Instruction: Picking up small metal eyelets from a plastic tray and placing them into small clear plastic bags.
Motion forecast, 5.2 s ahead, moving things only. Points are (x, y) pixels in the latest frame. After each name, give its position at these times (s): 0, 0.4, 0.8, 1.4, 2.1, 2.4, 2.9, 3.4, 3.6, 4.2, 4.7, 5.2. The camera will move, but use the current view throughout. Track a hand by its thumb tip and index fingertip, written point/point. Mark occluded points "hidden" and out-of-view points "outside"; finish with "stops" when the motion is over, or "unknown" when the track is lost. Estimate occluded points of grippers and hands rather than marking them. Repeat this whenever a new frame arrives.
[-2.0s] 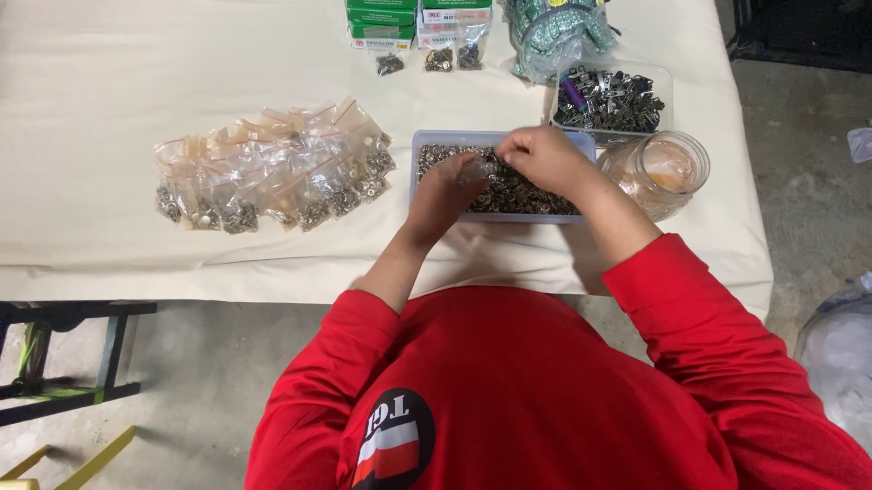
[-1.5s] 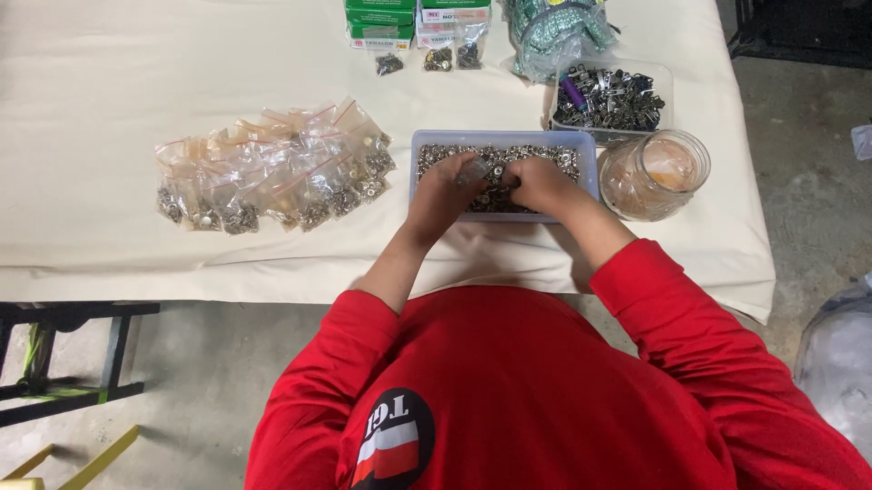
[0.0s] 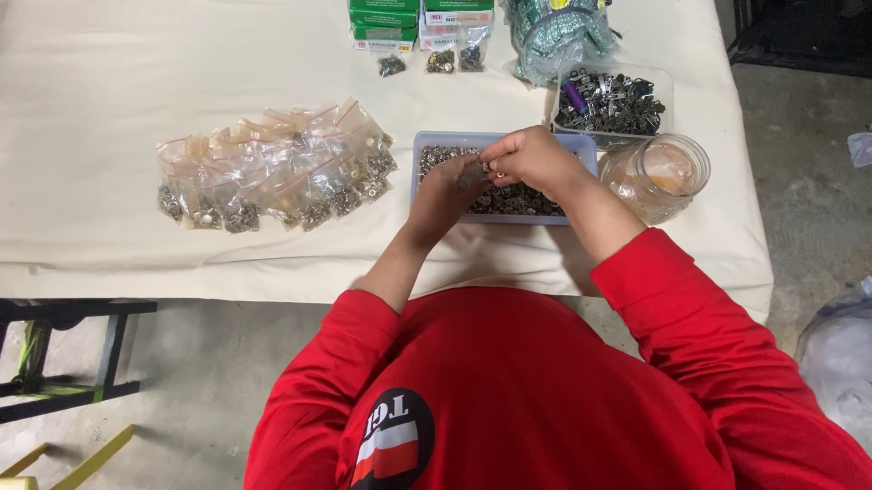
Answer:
handful of metal eyelets: (490, 169) (512, 166) (497, 157) (495, 164) (494, 162) (497, 162) (491, 160) (501, 159) (488, 160) hidden hidden hidden
left hand: (497, 186)/(489, 157) (493, 181)/(486, 154) (486, 178)/(483, 159) (492, 181)/(486, 157) (488, 186)/(486, 164) (494, 180)/(485, 161) (491, 181)/(482, 154) (493, 183)/(484, 154) (475, 184)/(487, 171) (479, 189)/(482, 175) (474, 167)/(477, 124) (460, 155)/(497, 126)
right hand: (492, 166)/(483, 155) (507, 159)/(498, 149) (497, 167)/(481, 153) (498, 164)/(486, 151) (496, 165)/(484, 148) (495, 166)/(483, 148) (493, 159)/(481, 148) (508, 162)/(489, 141) (491, 160)/(470, 151) (492, 159)/(474, 154) (491, 152)/(481, 126) (481, 159)/(488, 149)

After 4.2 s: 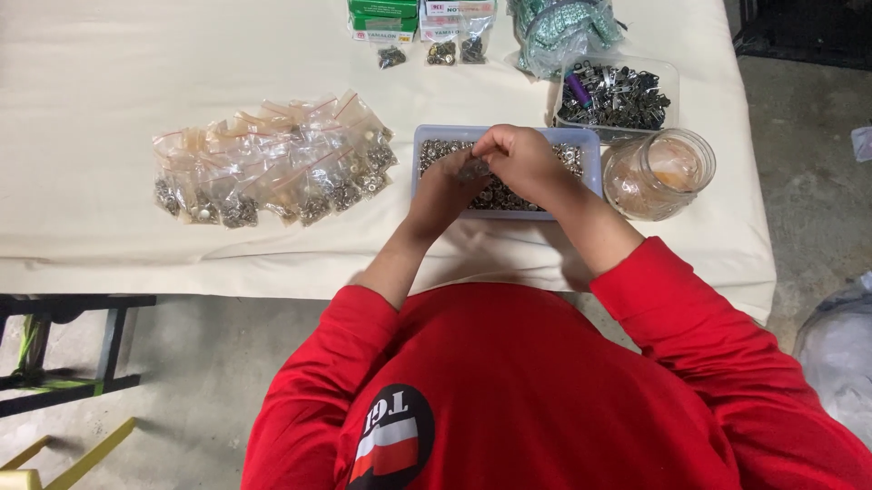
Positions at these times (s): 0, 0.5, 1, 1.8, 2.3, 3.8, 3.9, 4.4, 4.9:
small clear zip bag: (473, 170) (478, 158) (487, 175) (475, 184) (329, 162) (331, 177) stops
small clear zip bag: hidden hidden hidden hidden hidden (697, 120) (656, 126) (502, 212) (502, 218)
left hand: (480, 185)/(483, 171) (475, 163)/(478, 120) (461, 152)/(498, 122) (484, 190)/(487, 185) (343, 177)/(347, 181) (487, 197)/(489, 170) (517, 209)/(531, 196) (492, 193)/(509, 206) (516, 207)/(515, 200)
right hand: (493, 155)/(474, 150) (492, 148)/(482, 121) (482, 156)/(489, 146) (491, 180)/(496, 176) (553, 182)/(546, 171) (722, 122)/(731, 113) (665, 144)/(672, 142) (520, 250)/(517, 245) (555, 216)/(555, 195)

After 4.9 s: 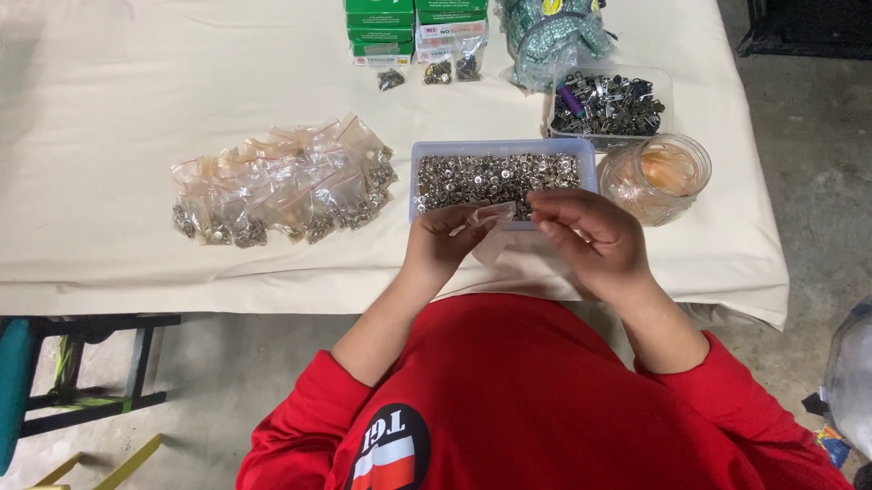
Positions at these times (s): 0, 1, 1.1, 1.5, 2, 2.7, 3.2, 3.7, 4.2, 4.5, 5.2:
small clear zip bag: (492, 231) (478, 269) (475, 270) (467, 291) (432, 187) (458, 174) (460, 179) (464, 181) stops
handful of metal eyelets: hidden hidden hidden hidden hidden (493, 189) (517, 179) (521, 170) (511, 160) (498, 154) (497, 151)
left hand: (504, 220)/(504, 213) (491, 241)/(516, 232) (491, 237)/(519, 235) (494, 299)/(517, 262) (442, 186)/(440, 149) (469, 180)/(460, 144) (474, 183)/(466, 149) (477, 189)/(471, 155) stops
right hand: (540, 227)/(538, 207) (510, 245)/(497, 238) (510, 248)/(495, 241) (476, 298)/(505, 301) (499, 169)/(486, 160) (499, 199)/(495, 190) (522, 161)/(513, 158) (515, 175)/(514, 156) (505, 159)/(500, 146) (489, 158)/(483, 144) (493, 154)/(488, 137)

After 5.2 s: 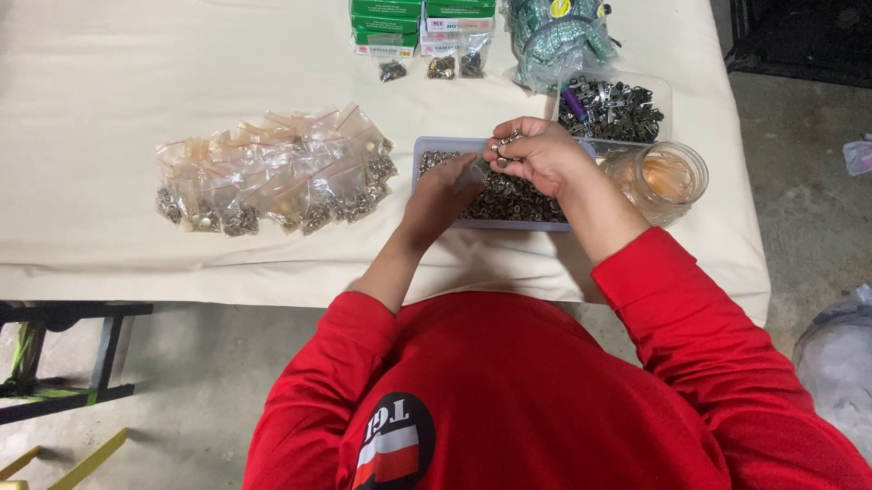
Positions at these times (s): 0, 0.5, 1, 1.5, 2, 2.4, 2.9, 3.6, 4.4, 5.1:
right hand: (499, 152)/(496, 134) (499, 147)/(499, 132) (494, 163)/(482, 149) (512, 154)/(502, 137) (498, 155)/(486, 142) (502, 158)/(491, 143) (509, 149)/(502, 136) (491, 161)/(481, 146) (490, 169)/(480, 151) (496, 159)/(485, 147)

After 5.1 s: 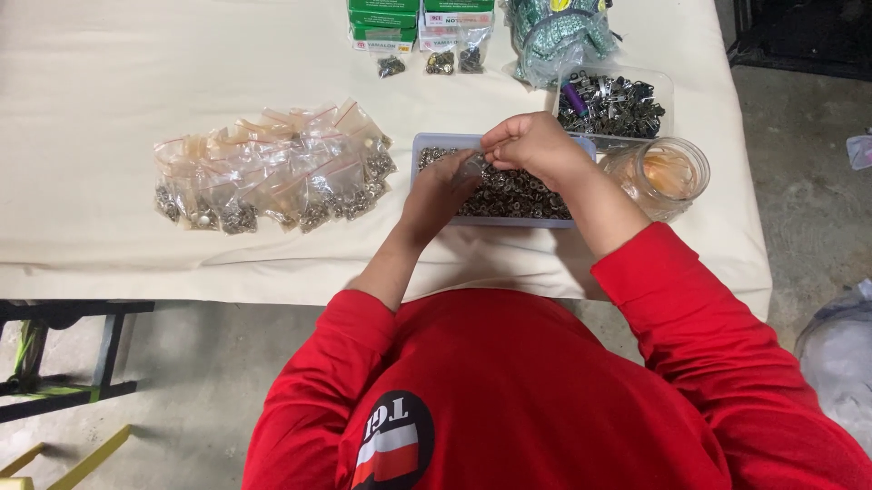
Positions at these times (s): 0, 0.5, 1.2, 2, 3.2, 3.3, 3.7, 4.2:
right hand: (495, 155)/(484, 143) (514, 154)/(497, 135) (496, 149)/(485, 136) (506, 155)/(490, 136) (502, 146)/(485, 144) (509, 176)/(494, 173) (505, 201)/(498, 192) (534, 153)/(525, 142)

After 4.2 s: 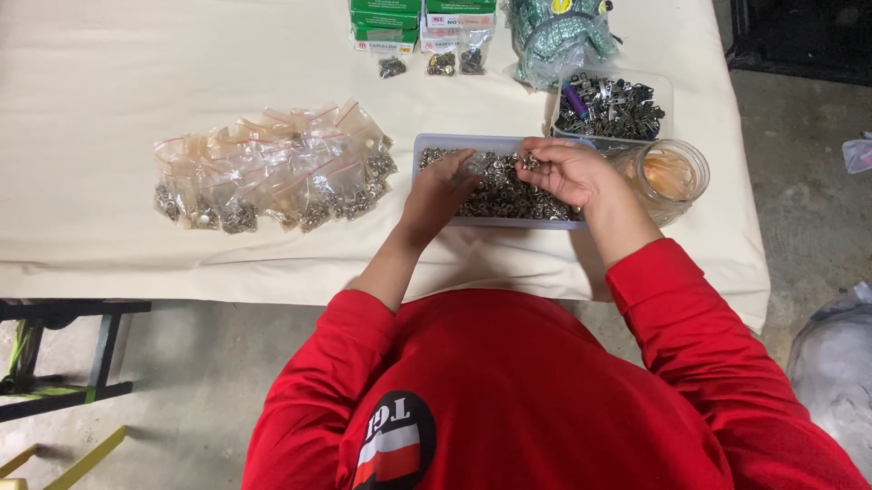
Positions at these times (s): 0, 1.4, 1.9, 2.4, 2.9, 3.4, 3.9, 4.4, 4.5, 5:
handful of metal eyelets: (529, 163) (501, 154) (513, 151) (494, 148) (503, 148) (512, 148) (495, 150) (498, 147) (491, 150) (513, 147)
right hand: (533, 155)/(525, 143) (503, 151)/(493, 140) (509, 144)/(500, 135) (490, 156)/(481, 143) (499, 155)/(490, 138) (511, 147)/(502, 132) (494, 157)/(480, 142) (495, 156)/(486, 140) (492, 158)/(480, 144) (507, 142)/(502, 126)

